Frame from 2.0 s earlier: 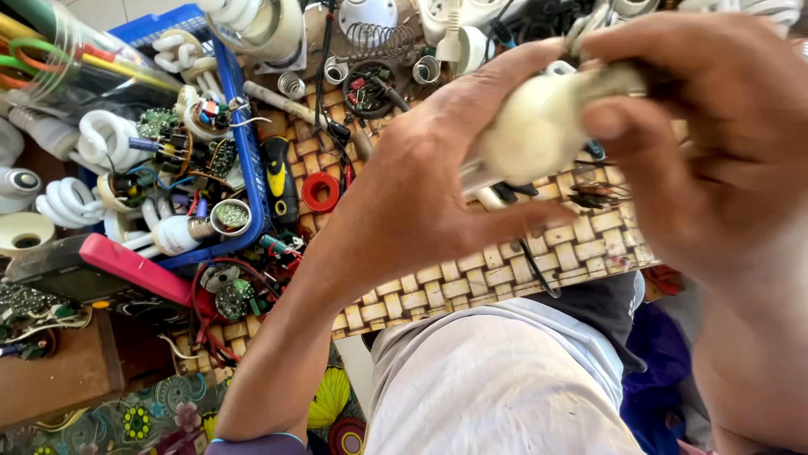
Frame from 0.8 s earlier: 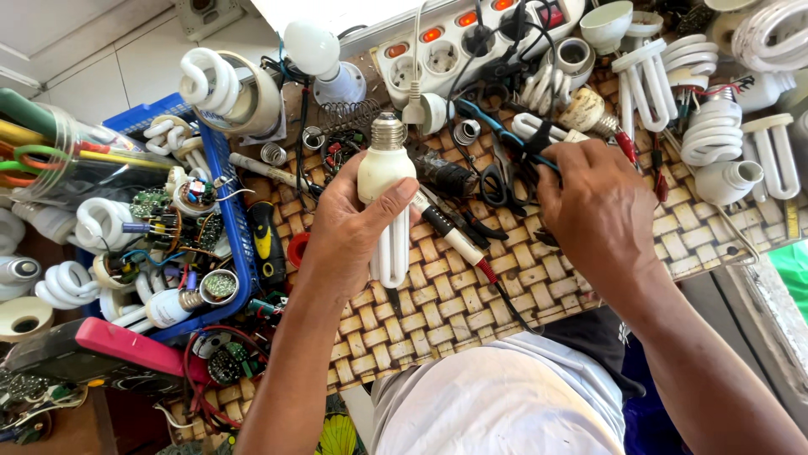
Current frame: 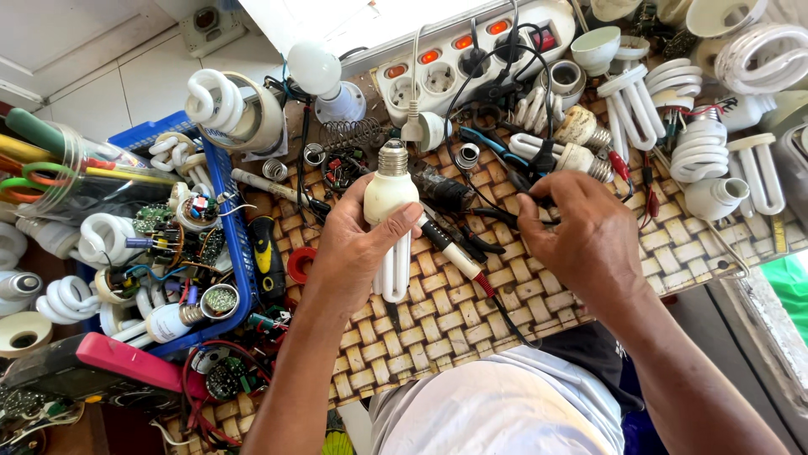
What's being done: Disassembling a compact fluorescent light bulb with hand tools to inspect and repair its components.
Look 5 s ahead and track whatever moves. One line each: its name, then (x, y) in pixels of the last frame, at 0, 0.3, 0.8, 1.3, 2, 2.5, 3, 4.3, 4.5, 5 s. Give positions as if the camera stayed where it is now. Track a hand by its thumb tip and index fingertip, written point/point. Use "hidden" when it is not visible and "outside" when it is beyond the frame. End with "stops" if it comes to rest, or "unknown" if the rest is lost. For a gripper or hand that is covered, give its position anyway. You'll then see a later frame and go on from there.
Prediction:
CFL bulb with straight tubes and cream housing: (393, 217) (403, 218) (421, 219) (435, 219) (431, 221) (420, 214) (444, 227) (437, 260) (431, 256) (432, 233)
CFL bulb with straight tubes and yellowed base: (559, 155) (559, 155) (594, 156) (655, 125) (637, 149) stops
dark metal ring-jaw pliers: hidden hidden hidden hidden hidden (545, 93) (677, 57) (487, 236) (484, 229) (473, 211)
metal screw cap: (393, 158) (405, 160) (428, 165) (446, 164) (442, 166) (430, 162) (455, 169) (464, 207) (466, 213) (452, 194)
left hand: (418, 206)/(405, 180) (428, 208)/(416, 185) (450, 215)/(440, 192) (466, 215)/(454, 195) (465, 222)/(446, 194) (449, 219)/(435, 189) (475, 223)/(465, 190) (473, 288)/(447, 220) (467, 280)/(444, 217) (464, 232)/(449, 209)
right hand: (518, 203)/(529, 200) (549, 181)/(559, 169) (591, 175)/(613, 138) (640, 141)/(686, 110) (493, 152)/(517, 153) (544, 140)/(554, 125) (686, 77)/(658, 73) (515, 256)/(487, 235) (510, 255)/(493, 214) (493, 226)/(494, 205)

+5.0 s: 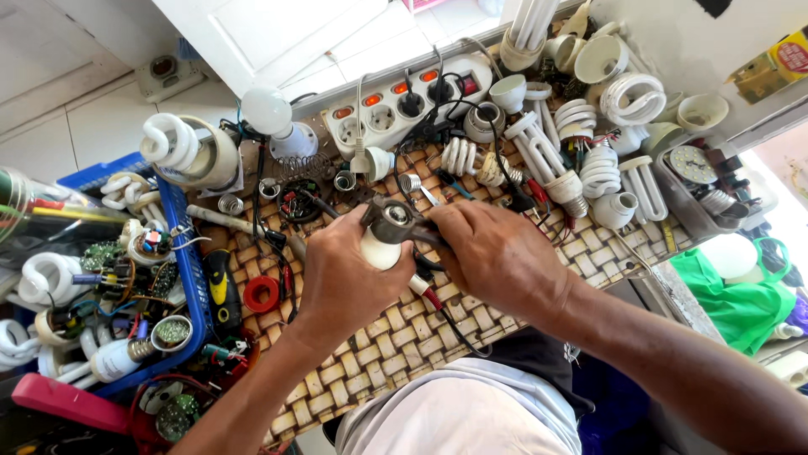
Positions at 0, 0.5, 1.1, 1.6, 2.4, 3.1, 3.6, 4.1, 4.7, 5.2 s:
CFL bulb with straight tubes and cream housing: (381, 250) (394, 223) (383, 279) (366, 284) (354, 279) (383, 276) (374, 296) (356, 296) (350, 300) (358, 288)
dark metal ring-jaw pliers: (414, 227) (441, 195) (438, 226) (482, 167) (464, 214) stops
black-handled needle-nose pliers: (425, 260) (425, 260) (425, 260) (425, 260) (425, 260) (425, 260) (425, 260) (425, 260) (426, 244) (438, 237)
metal screw cap: (396, 215) (424, 181) (410, 209) (399, 232) (354, 218) (402, 252) (393, 252) (363, 249) (348, 243) (349, 232)
left hand: (409, 247)/(394, 228) (434, 234)/(415, 204) (411, 286)/(437, 265) (398, 293)/(414, 270) (348, 222)/(383, 224) (418, 274)/(415, 257) (396, 256)/(409, 254) (359, 240)/(378, 237) (346, 230)/(359, 238) (341, 216)/(362, 226)
right hand: (435, 241)/(434, 223) (454, 210)/(455, 192) (452, 217)/(436, 200) (481, 210)/(475, 205) (481, 242)/(479, 206) (408, 254)/(401, 234) (407, 251)/(380, 229) (445, 243)/(456, 230) (439, 248)/(440, 236) (449, 247)/(443, 246)

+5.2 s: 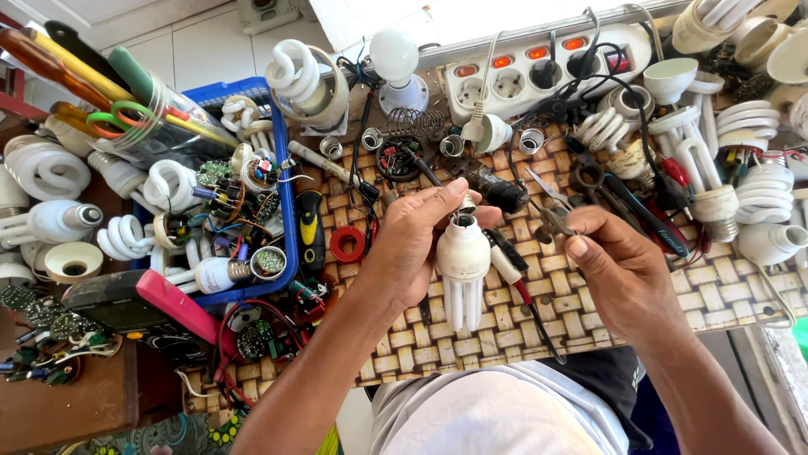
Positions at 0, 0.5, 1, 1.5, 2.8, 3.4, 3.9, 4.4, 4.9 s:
CFL bulb with straight tubes and cream housing: (463, 263) (464, 266) (470, 266) (479, 265) (475, 257) (453, 238) (451, 243) (449, 246) (447, 249)
black-handled needle-nose pliers: (562, 227) (550, 236) (535, 249) (533, 242) (530, 231) (492, 205) (487, 210) (495, 213) (487, 218)
metal screw cap: (466, 202) (467, 202) (472, 205) (484, 206) (481, 186) (451, 175) (445, 178) (449, 181) (443, 184)
left hand: (465, 183)/(479, 198) (466, 184)/(482, 198) (473, 183)/(485, 200) (485, 188)/(497, 197) (482, 181)/(503, 174) (450, 172)/(467, 149) (460, 183)/(458, 167) (458, 184)/(450, 182) (458, 185)/(454, 173)
right hand: (573, 241)/(565, 239) (556, 251)/(562, 254) (531, 261)/(563, 258) (521, 251)/(558, 263) (523, 225)/(552, 236) (499, 205)/(519, 208) (499, 211)/(520, 216) (511, 216)/(538, 228) (499, 217)/(523, 228)

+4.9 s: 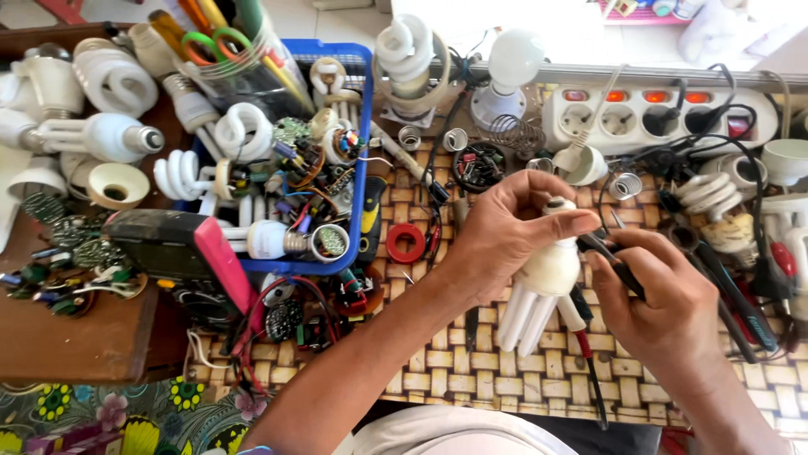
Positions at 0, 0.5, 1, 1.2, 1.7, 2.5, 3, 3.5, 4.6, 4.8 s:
CFL bulb with straight tubes and cream housing: (544, 279) (545, 277) (560, 273) (568, 274) (569, 277) (566, 274) (571, 277) (551, 283) (557, 274) (557, 277)
black-handled needle-nose pliers: (611, 259) (606, 248) (614, 250) (614, 245) (614, 246) (611, 245) (618, 249) (590, 242) (597, 233) (591, 234)
metal screw cap: (559, 209) (558, 207) (575, 206) (582, 207) (577, 206) (574, 202) (583, 206) (548, 209) (558, 200) (549, 203)
left hand: (585, 215)/(571, 199) (584, 225)/(561, 202) (587, 218)/(579, 199) (589, 212)/(593, 203) (587, 218)/(583, 198) (590, 208)/(585, 190) (603, 215)/(611, 194) (584, 203)/(557, 204) (578, 201)/(569, 192) (574, 200)/(550, 202)
right hand: (596, 259)/(618, 277) (598, 256)/(621, 273) (604, 256)/(625, 263) (610, 255)/(632, 268) (605, 255)/(637, 265) (602, 245)/(625, 265) (608, 255)/(622, 272) (588, 258)/(608, 269) (598, 243)/(617, 259) (590, 246)/(612, 265)

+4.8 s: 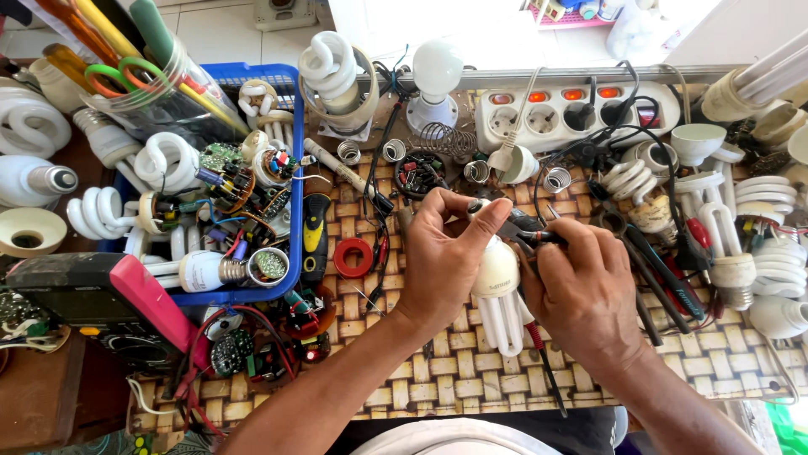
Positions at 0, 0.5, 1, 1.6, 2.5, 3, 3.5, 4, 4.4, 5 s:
CFL bulb with straight tubes and cream housing: (496, 281) (486, 279) (487, 281) (498, 291) (480, 298) (486, 313) (489, 318) (488, 322) (487, 318) (491, 325)
black-handled needle-nose pliers: (524, 235) (521, 235) (519, 237) (525, 244) (567, 253) (576, 271) (578, 273) stops
metal screw cap: (480, 210) (478, 206) (478, 206) (480, 212) (490, 225) (504, 228) (519, 230) (534, 233) (579, 170) (579, 170)
left hand: (500, 205)/(482, 208) (502, 212)/(481, 208) (499, 204)/(491, 196) (502, 207)/(509, 223) (492, 202)/(497, 231) (513, 219)/(512, 247) (526, 232)/(534, 239) (524, 229)/(541, 232) (498, 210)/(536, 234) (476, 218)/(528, 228)
right hand: (525, 247)/(546, 262) (520, 248)/(539, 264) (519, 248)/(537, 262) (524, 254)/(546, 264) (567, 270)/(581, 255) (586, 260)/(587, 245) (554, 265)/(539, 242) (543, 256)/(538, 219) (581, 231)/(593, 198) (514, 270)/(512, 264)

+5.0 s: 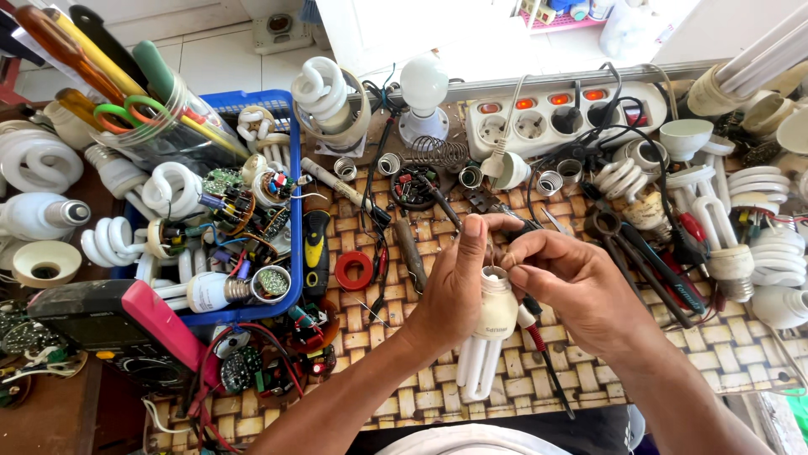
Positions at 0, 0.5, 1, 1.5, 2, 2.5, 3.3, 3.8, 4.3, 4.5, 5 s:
CFL bulb with straight tubes and cream housing: (490, 326) (482, 297) (515, 258) (534, 233) (473, 217) (456, 228) (440, 232) stops
black-handled needle-nose pliers: (582, 276) (582, 276) (582, 276) (582, 276) (602, 273) (589, 264) (562, 247) stops
flat-bladed knife with thick black handle: (502, 215) (502, 215) (502, 215) (502, 215) (502, 215) (519, 229) (570, 251) (520, 295) stops
left hand: (469, 223)/(522, 230) (431, 211)/(492, 217) (458, 195)/(489, 217) (529, 288)/(516, 235) (492, 261)/(486, 211) (479, 271)/(477, 231) (475, 283)/(459, 236) (473, 276)/(460, 225) (471, 272)/(444, 234) (472, 275)/(448, 233) (465, 272)/(434, 228)
right hand: (511, 272)/(508, 267) (468, 332)/(500, 257) (527, 299)/(530, 233) (628, 230)/(629, 176) (598, 274)/(601, 248) (545, 248)/(553, 218) (559, 275)/(571, 245) (514, 317)/(515, 274) (506, 317)/(506, 277) stops

